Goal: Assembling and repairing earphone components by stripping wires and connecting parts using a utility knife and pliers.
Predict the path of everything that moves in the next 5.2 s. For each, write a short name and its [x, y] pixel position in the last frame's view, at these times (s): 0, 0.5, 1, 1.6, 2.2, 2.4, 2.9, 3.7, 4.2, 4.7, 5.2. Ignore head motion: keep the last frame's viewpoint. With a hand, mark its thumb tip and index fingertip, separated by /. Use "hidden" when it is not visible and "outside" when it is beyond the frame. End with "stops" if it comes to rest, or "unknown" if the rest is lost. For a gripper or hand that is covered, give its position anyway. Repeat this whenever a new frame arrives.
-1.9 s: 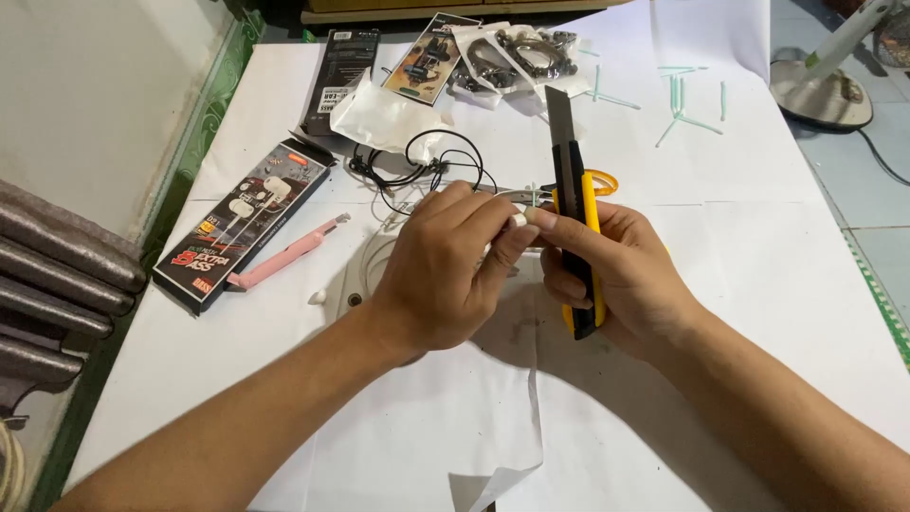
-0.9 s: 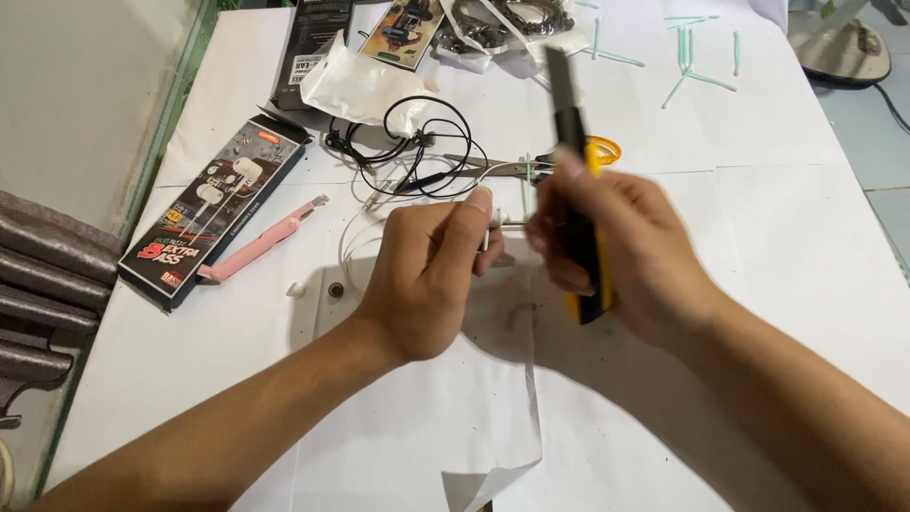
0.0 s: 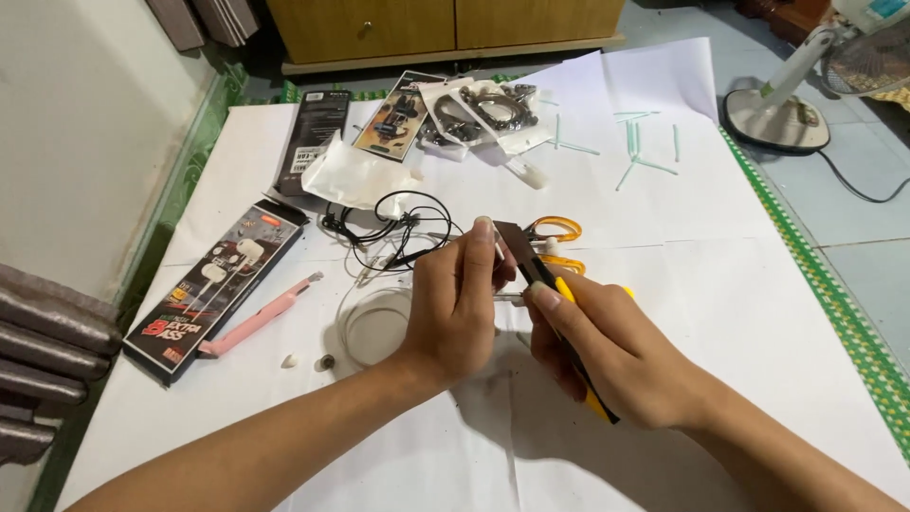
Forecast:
yellow and black utility knife: [552, 296] [542, 296] [543, 300] [529, 293] [494, 291] [494, 291] [492, 284] [488, 287] [492, 279] [493, 277] [480, 283]
white wired earphones: [499, 247] [484, 244] [483, 246] [481, 243] [452, 230] [455, 231] [456, 234] [452, 235] [455, 234] [453, 227] [441, 225]
left hand: [480, 226]/[511, 278] [468, 228]/[501, 276] [467, 227]/[499, 279] [467, 227]/[485, 282] [423, 204]/[463, 266] [431, 206]/[467, 264] [434, 212]/[473, 261] [425, 211]/[461, 269] [434, 216]/[469, 271] [438, 212]/[470, 263] [423, 210]/[452, 269]
right hand: [538, 287]/[553, 355] [532, 284]/[551, 355] [530, 287]/[550, 361] [518, 292]/[541, 334] [478, 299]/[505, 323] [481, 297]/[507, 324] [482, 296]/[503, 313] [487, 305]/[501, 316] [490, 304]/[490, 288] [487, 294]/[490, 275] [481, 319]/[501, 321]

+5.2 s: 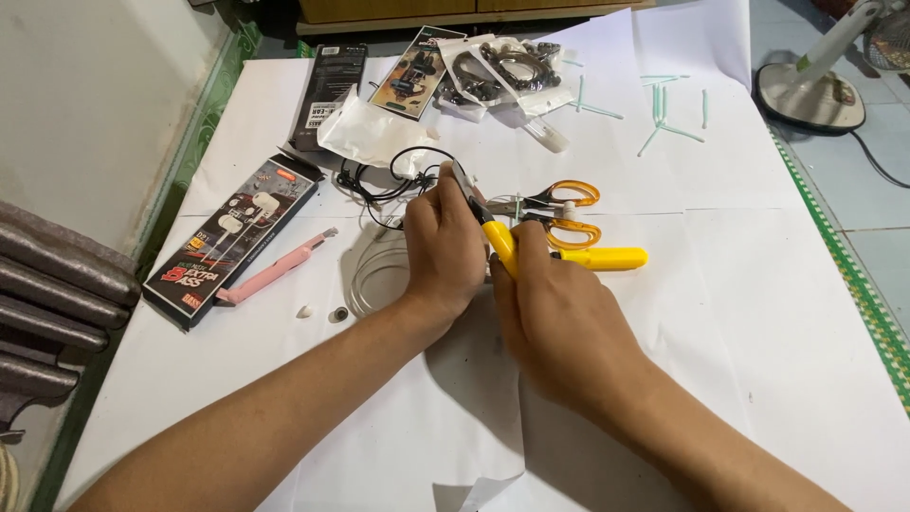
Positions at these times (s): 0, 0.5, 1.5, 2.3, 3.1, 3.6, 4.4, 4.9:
yellow and black utility knife: [499, 240] [495, 244] [504, 244] [517, 230] [515, 225] [509, 229] [514, 219] [523, 223]
left hand: [445, 165]/[471, 225] [441, 172]/[474, 209] [447, 166]/[451, 228] [460, 159]/[457, 224] [457, 156]/[474, 219] [459, 166]/[460, 229] [461, 158]/[492, 215] [471, 161]/[481, 199]
right hand: [499, 276]/[518, 279] [494, 275]/[516, 280] [494, 262]/[514, 281] [511, 237]/[526, 284] [523, 234]/[523, 288] [514, 238]/[519, 294] [522, 226]/[503, 281] [531, 225]/[503, 279]

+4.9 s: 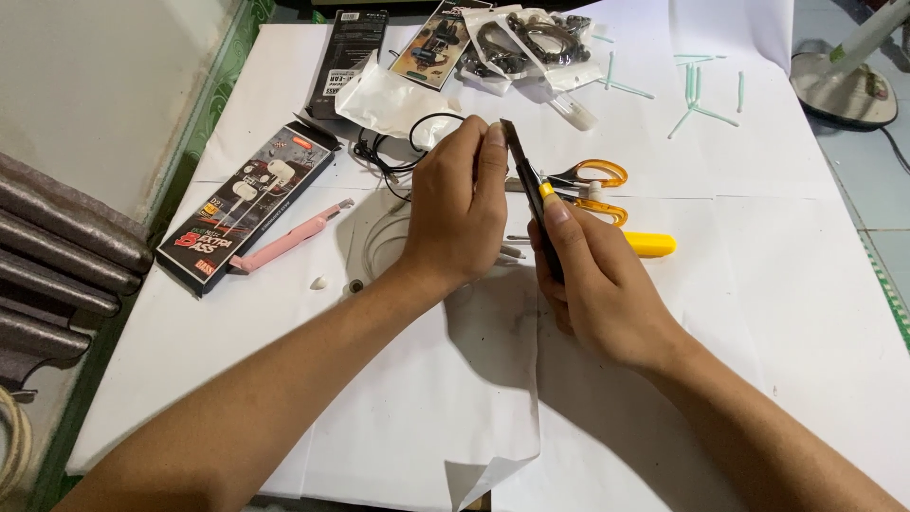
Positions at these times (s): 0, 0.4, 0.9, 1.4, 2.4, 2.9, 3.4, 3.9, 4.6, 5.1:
yellow and black utility knife: [545, 199] [542, 196] [531, 193] [523, 200] [533, 206] [531, 206] [539, 204] [534, 205] [540, 203] [541, 197]
white wired earphones: hidden hidden hidden [498, 124] [501, 131] [498, 133] [487, 127] [491, 130] [498, 139] [503, 145]
left hand: [495, 129]/[502, 173] [505, 120]/[507, 154] [486, 116]/[504, 165] [474, 108]/[495, 161] [485, 116]/[496, 159] [481, 123]/[496, 159] [471, 121]/[489, 167] [480, 121]/[491, 169] [488, 139]/[493, 176] [495, 144]/[505, 178]
right hand: [554, 202]/[520, 257] [548, 202]/[518, 255] [540, 207]/[513, 243] [527, 213]/[510, 243] [532, 213]/[517, 237] [530, 215]/[524, 225] [558, 202]/[521, 268] [548, 210]/[531, 260] [554, 209]/[518, 267] [554, 201]/[523, 262]

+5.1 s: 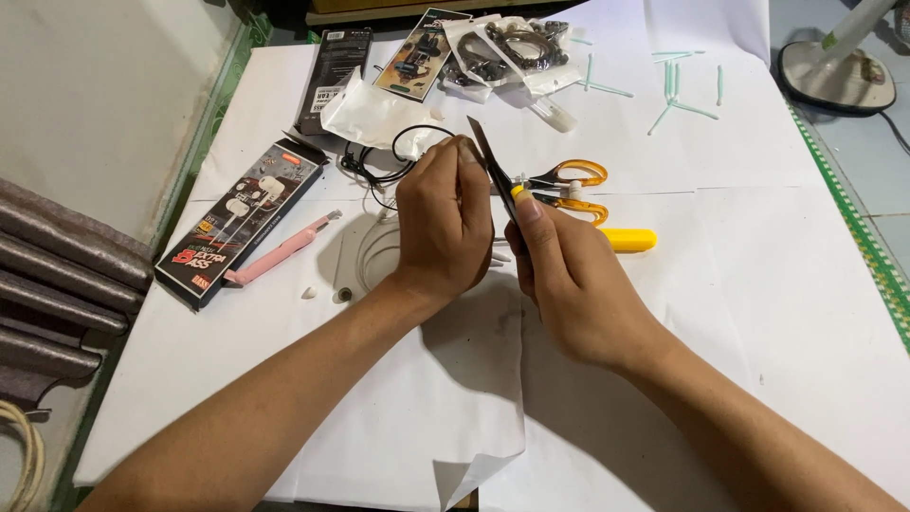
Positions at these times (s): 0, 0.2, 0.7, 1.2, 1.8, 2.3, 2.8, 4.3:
yellow and black utility knife: [516, 199] [517, 198] [519, 197] [502, 206] [510, 207] [514, 213] [561, 192] [551, 208]
white wired earphones: [475, 151] [475, 149] [476, 143] [440, 130] [457, 138] [427, 133] [482, 180] [525, 227]
left hand: [466, 150]/[480, 182] [466, 143]/[476, 185] [465, 135]/[480, 183] [431, 124]/[444, 169] [451, 137]/[450, 183] [403, 116]/[427, 165] [468, 173]/[471, 219] [519, 206]/[506, 261]
right hand: [528, 202]/[504, 263] [531, 202]/[508, 262] [531, 205]/[507, 264] [506, 227]/[503, 240] [504, 223]/[529, 262] [500, 231]/[529, 263] [533, 199]/[553, 218] [534, 233]/[538, 238]

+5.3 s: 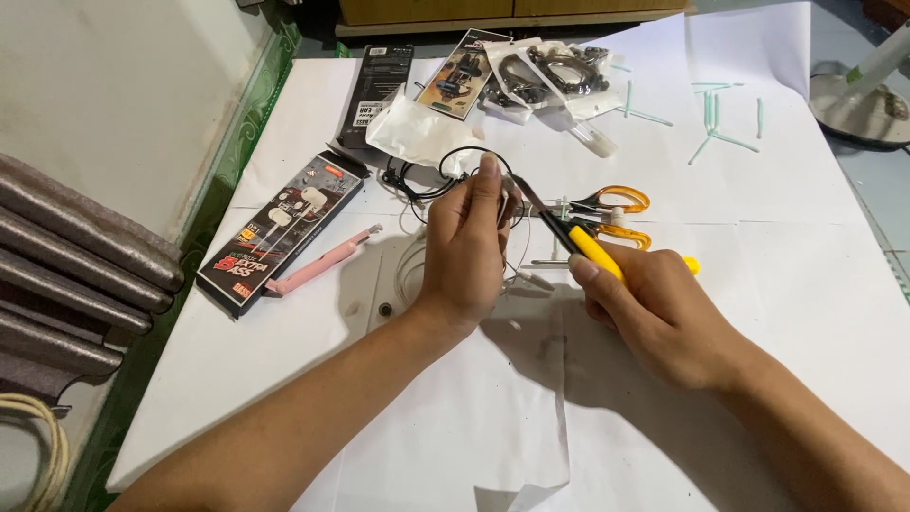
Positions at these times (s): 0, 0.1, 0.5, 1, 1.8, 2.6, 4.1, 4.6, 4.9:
yellow and black utility knife: [586, 249] [586, 249] [583, 251] [572, 259] [562, 261] [571, 254] [573, 255] [582, 250] [586, 248]
left hand: [485, 161]/[518, 212] [484, 160]/[509, 216] [484, 164]/[506, 216] [482, 173]/[510, 216] [483, 172]/[508, 212] [494, 183]/[510, 233] [475, 154]/[499, 212] stops
right hand: [574, 262]/[612, 309] [573, 262]/[611, 309] [571, 265]/[612, 306] [560, 272]/[592, 302] [549, 279]/[576, 290] [560, 266]/[586, 298] [560, 268]/[593, 299] [570, 262]/[596, 293] [574, 256]/[608, 300]

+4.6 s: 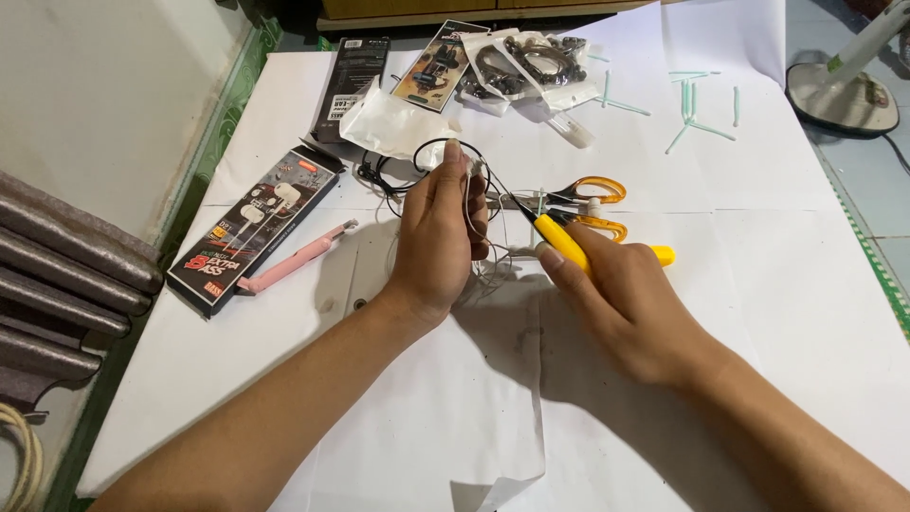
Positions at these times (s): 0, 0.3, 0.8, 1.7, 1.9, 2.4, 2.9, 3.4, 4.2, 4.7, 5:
yellow and black utility knife: [559, 240] [562, 238] [558, 239] [560, 244] [557, 246] [545, 255] [585, 218] [577, 229] [623, 187] [583, 145] [520, 152]
white wired earphones: [476, 171] [472, 168] [475, 171] [483, 164] [475, 164] [475, 215] [488, 228] [540, 263] [594, 208] [553, 163] [480, 184]
left hand: [451, 147]/[477, 196] [448, 143]/[477, 198] [450, 146]/[470, 204] [460, 145]/[481, 214] [513, 155]/[474, 213] [464, 151]/[450, 197] [487, 198]/[484, 214] [529, 261]/[509, 278] [581, 410]/[561, 182] [620, 501]/[697, 340] [613, 504]/[674, 359]
right hand: [546, 253]/[574, 284] [551, 246]/[585, 291] [546, 249]/[581, 291] [548, 256]/[572, 291] [546, 257]/[567, 293] [531, 266]/[559, 308] [568, 229]/[569, 272] [545, 249]/[575, 281] [602, 193]/[592, 230] [557, 135]/[555, 178] [487, 166]/[498, 212]

